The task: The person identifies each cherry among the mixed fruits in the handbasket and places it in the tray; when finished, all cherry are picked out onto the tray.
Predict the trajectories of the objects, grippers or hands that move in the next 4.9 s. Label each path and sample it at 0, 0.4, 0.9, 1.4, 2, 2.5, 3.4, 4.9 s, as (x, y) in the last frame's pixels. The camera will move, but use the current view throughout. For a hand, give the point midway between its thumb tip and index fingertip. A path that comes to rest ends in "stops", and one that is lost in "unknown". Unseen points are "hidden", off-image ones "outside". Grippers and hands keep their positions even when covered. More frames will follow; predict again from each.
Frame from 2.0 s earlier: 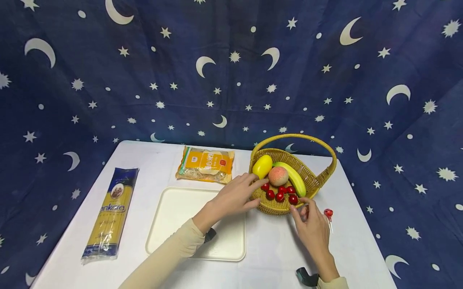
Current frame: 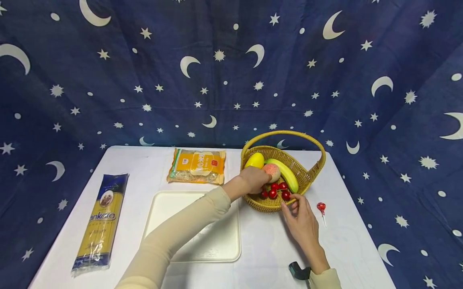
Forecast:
red cherry with stem: hidden hidden (252, 183) (214, 186) (180, 192) (176, 199) (176, 203) hidden
left hand: (267, 187) (267, 183) (256, 185) (219, 186) (185, 194) (181, 200) (181, 204) (212, 185)

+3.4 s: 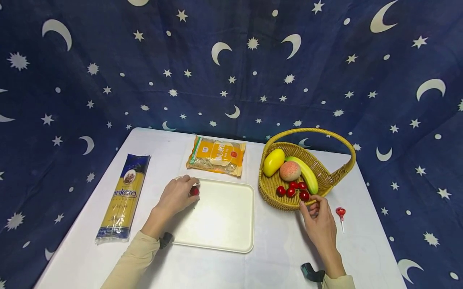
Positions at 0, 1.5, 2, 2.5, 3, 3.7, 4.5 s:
left hand: (199, 192) (233, 178) (258, 180) (278, 180) (290, 188) (288, 190) (282, 193)

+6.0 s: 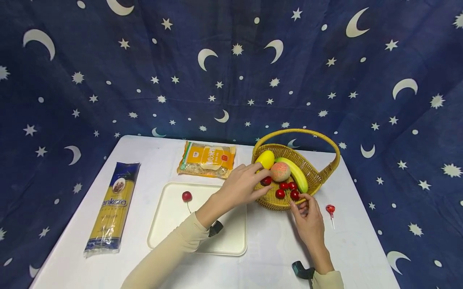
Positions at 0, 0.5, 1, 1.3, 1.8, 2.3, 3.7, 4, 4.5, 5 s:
red cherry with stem: (266, 181) (238, 190) (197, 205) (181, 215) (179, 225) (178, 228) hidden hidden hidden hidden
left hand: (273, 182) (245, 192) (203, 206) (188, 215) (185, 227) (186, 228) (231, 199) (247, 191) (276, 186) (286, 186)

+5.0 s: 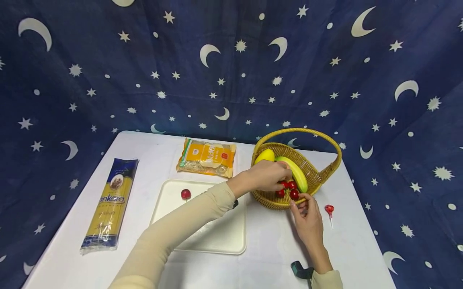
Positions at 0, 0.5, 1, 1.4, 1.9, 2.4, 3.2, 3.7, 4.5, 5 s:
red cherry with stem: (280, 193) (280, 193) (280, 190) (281, 188) (281, 186) (279, 178) (269, 177) (247, 179) (206, 198) (201, 219)
left hand: (287, 186) (286, 188) (284, 194) (281, 194) (279, 190) (282, 182) (273, 179) (251, 181) (209, 201) (204, 223)

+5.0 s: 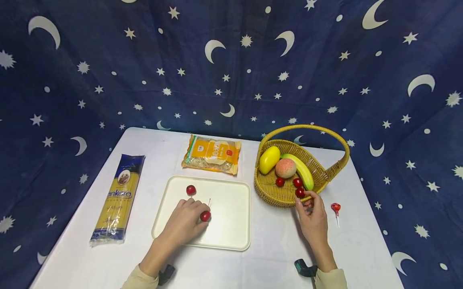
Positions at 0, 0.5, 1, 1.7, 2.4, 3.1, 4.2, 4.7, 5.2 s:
left hand: (208, 219) (208, 221) (217, 212) (238, 198) (275, 188) (291, 184) (281, 189) (285, 188) (285, 185)

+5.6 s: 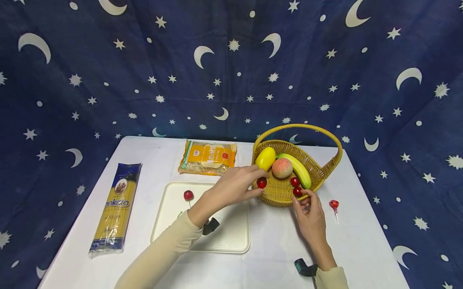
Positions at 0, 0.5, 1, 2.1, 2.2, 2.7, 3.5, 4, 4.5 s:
red cherry with stem: (262, 183) (238, 188) (221, 197) (225, 220) (225, 220) (228, 221) stops
left hand: (268, 187) (243, 191) (227, 200) (230, 222) (230, 222) (233, 223) (248, 210) (268, 199) (288, 187)

